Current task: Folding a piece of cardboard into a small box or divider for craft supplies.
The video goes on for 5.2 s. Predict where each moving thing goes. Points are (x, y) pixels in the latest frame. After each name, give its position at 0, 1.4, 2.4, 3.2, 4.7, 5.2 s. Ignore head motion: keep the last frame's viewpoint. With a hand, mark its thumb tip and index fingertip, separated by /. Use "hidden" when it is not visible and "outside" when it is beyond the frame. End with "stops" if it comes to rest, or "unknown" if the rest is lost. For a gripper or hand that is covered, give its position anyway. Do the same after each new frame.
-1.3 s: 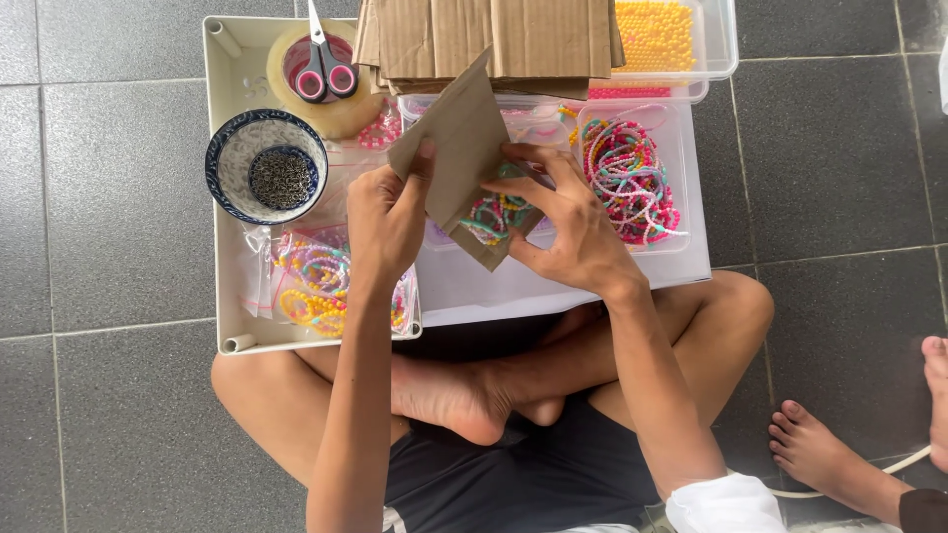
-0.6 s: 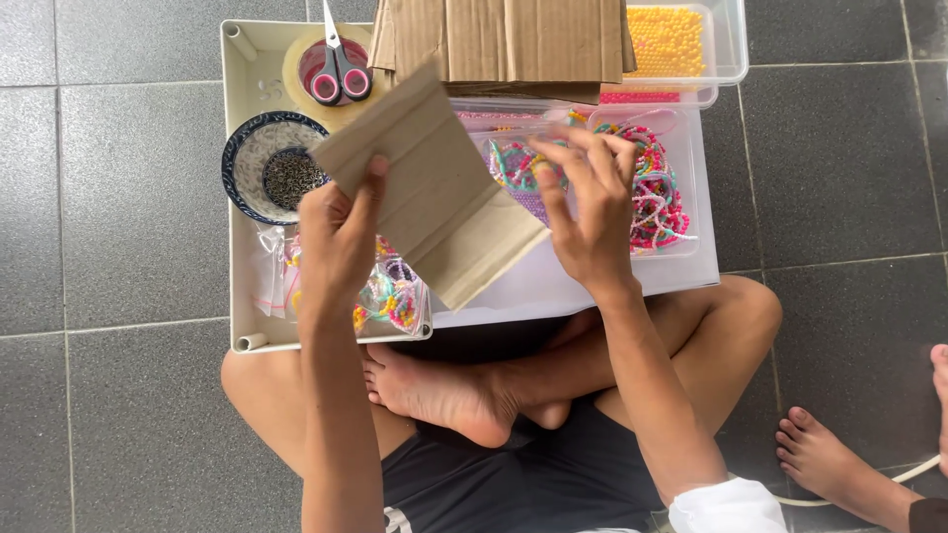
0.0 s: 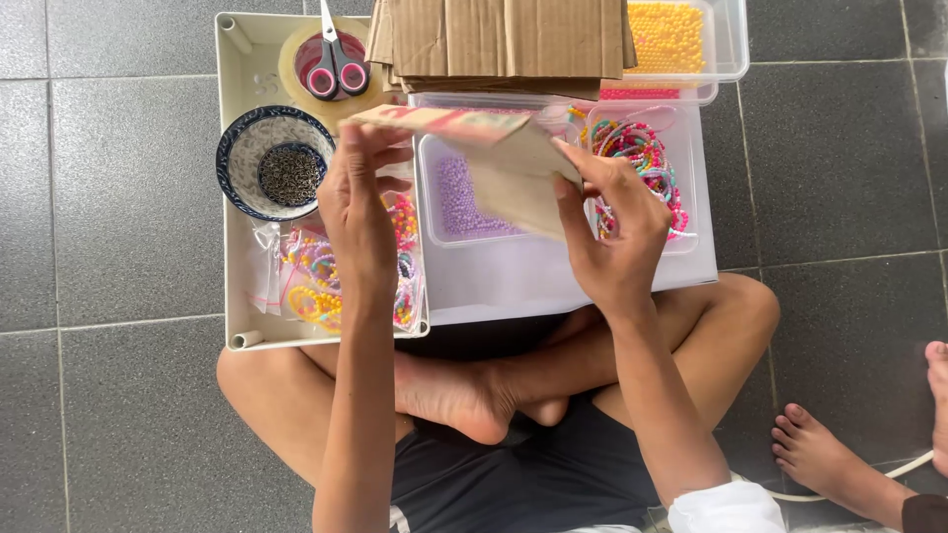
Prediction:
printed cardboard piece: (489, 155) (484, 185) (445, 188) (476, 190) stops
small bag of colorful bead bracelets: (567, 126) hidden (572, 151) (518, 179) (474, 185) (473, 183)
left hand: (351, 131)/(401, 132) (434, 161)/(430, 151) (389, 164)/(378, 142) (457, 179)/(410, 140) (443, 169)/(405, 138) (449, 169)/(407, 140)
right hand: (558, 178)/(560, 146) (515, 183)/(542, 145) (560, 168)/(567, 132) (506, 196)/(532, 175) (464, 222)/(462, 173) (487, 236)/(477, 196)

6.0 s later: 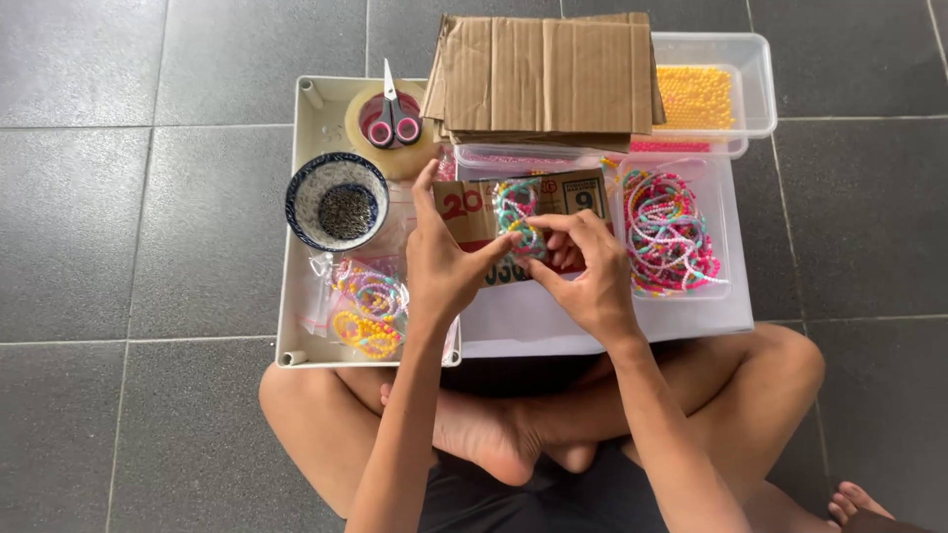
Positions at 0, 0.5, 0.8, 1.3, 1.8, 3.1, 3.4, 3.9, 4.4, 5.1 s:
left hand: (523, 230)/(431, 150) (519, 230)/(434, 157) (520, 231)/(433, 154) (511, 229)/(434, 159) (511, 229)/(432, 157) (505, 253)/(428, 153) (503, 251)/(434, 150) (499, 251)/(433, 156) (495, 242)/(430, 158) (498, 233)/(428, 158)
right hand: (522, 259)/(532, 220) (529, 254)/(527, 228) (528, 247)/(536, 225) (535, 244)/(537, 240) (532, 253)/(531, 249) (532, 259)/(529, 256) (532, 254)/(530, 254) (540, 253)/(533, 245) stops

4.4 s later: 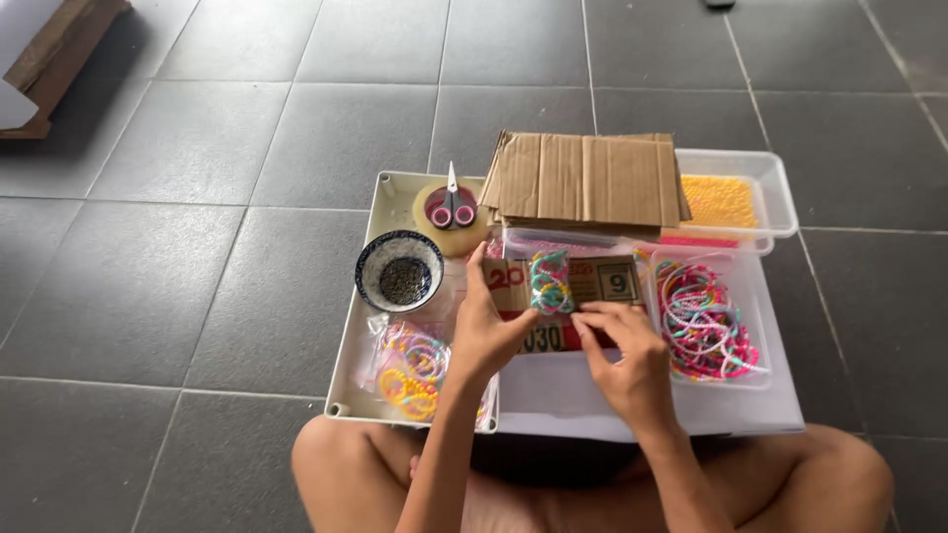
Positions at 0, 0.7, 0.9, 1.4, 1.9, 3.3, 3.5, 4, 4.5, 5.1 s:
left hand: (538, 312)/(486, 237) (542, 303)/(485, 236) (539, 295)/(488, 239) (520, 297)/(481, 239) (520, 292)/(494, 257) (520, 306)/(496, 246) (518, 306)/(494, 250) (524, 306)/(485, 262) (535, 270)/(519, 237) (540, 279)/(528, 253)
right hand: (575, 323)/(573, 321) (576, 321)/(576, 319) (575, 324)/(573, 321) (574, 301)/(584, 276) (548, 308)/(545, 278) (542, 310)/(535, 279) (540, 310)/(533, 279) (543, 310)/(538, 281) (542, 310)/(540, 282) (543, 312)/(549, 288)

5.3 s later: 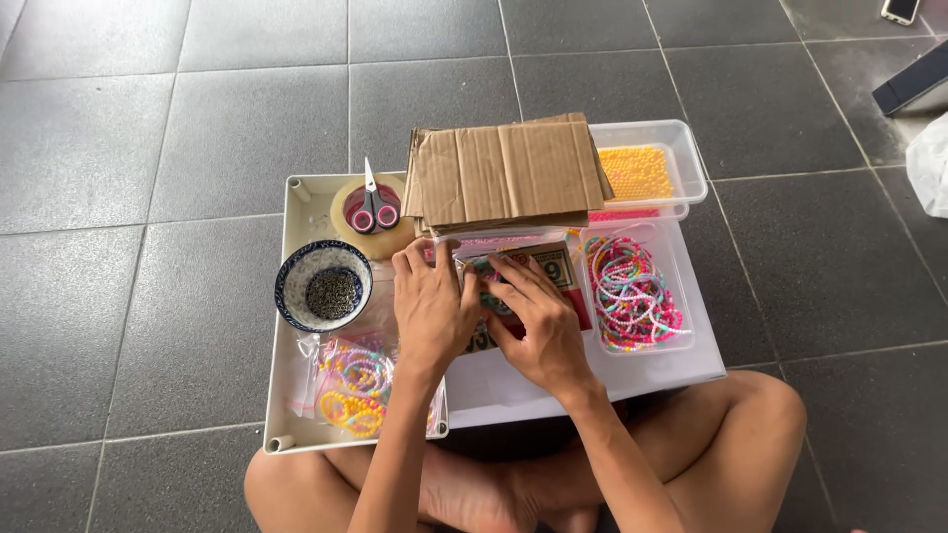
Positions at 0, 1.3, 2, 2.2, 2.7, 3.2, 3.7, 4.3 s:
printed cardboard piece: (496, 296) (502, 301) (507, 299) (509, 299) (512, 299) (519, 298) stops
small bag of colorful bead bracelets: (487, 287) (481, 289) hidden hidden hidden hidden (508, 299) (504, 297)
left hand: (470, 273)/(455, 249) (468, 319)/(437, 267) (498, 348)/(475, 263) (483, 331)/(477, 265) (494, 313)/(485, 265) stops
right hand: (476, 308)/(477, 282) (477, 316)/(472, 283) (489, 315)/(483, 297) (502, 319)/(487, 299) (508, 310)/(497, 269) (508, 313)/(501, 275) (552, 308)/(574, 279) (532, 310)/(575, 255)

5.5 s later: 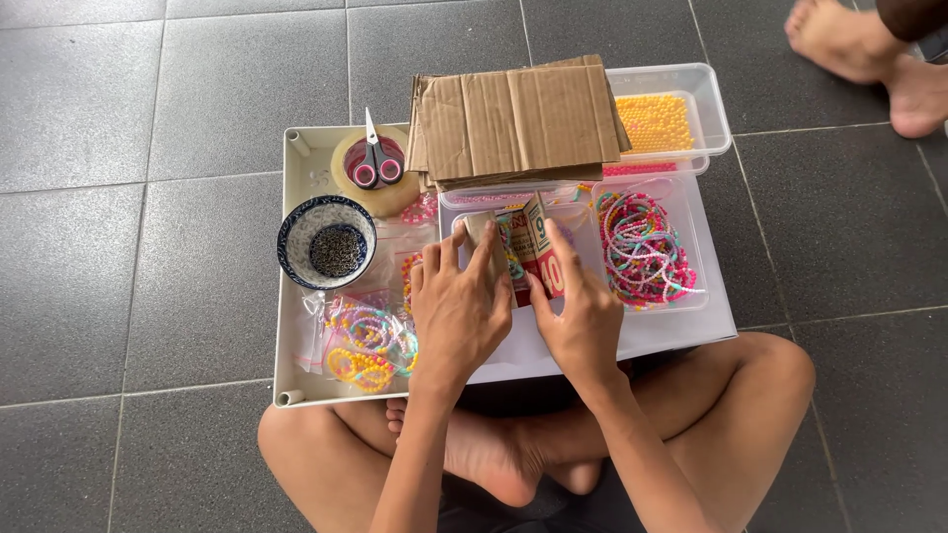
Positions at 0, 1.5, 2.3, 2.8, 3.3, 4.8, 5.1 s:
left hand: (505, 281)/(492, 226) (490, 262)/(485, 239) (489, 267)/(462, 218) (497, 243)/(466, 229) (497, 243)/(462, 231) (518, 230)/(489, 215) (526, 225)/(492, 218)
right hand: (530, 275)/(547, 216) (524, 315)/(498, 259) (524, 287)/(501, 264) (502, 283)/(505, 266) (500, 283)/(524, 247) (508, 277)/(552, 185) (508, 273)/(547, 178)

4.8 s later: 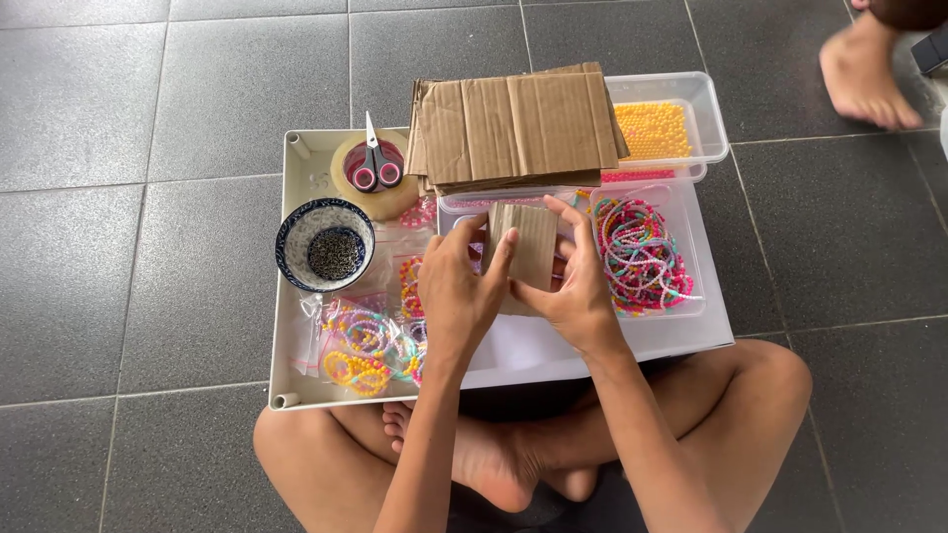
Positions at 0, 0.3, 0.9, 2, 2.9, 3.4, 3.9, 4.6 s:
left hand: (515, 236)/(488, 220) (524, 230)/(490, 223) (517, 232)/(492, 227) (500, 241)/(473, 206) (499, 241)/(499, 219) (491, 238)/(493, 222) (506, 241)/(502, 230) (487, 238)/(481, 209)
right hand: (505, 282)/(550, 192) (506, 279)/(546, 184) (505, 289)/(543, 189) (514, 261)/(531, 241) (518, 260)/(532, 207) (512, 279)/(549, 205) (510, 288)/(551, 211) (504, 290)/(528, 215)

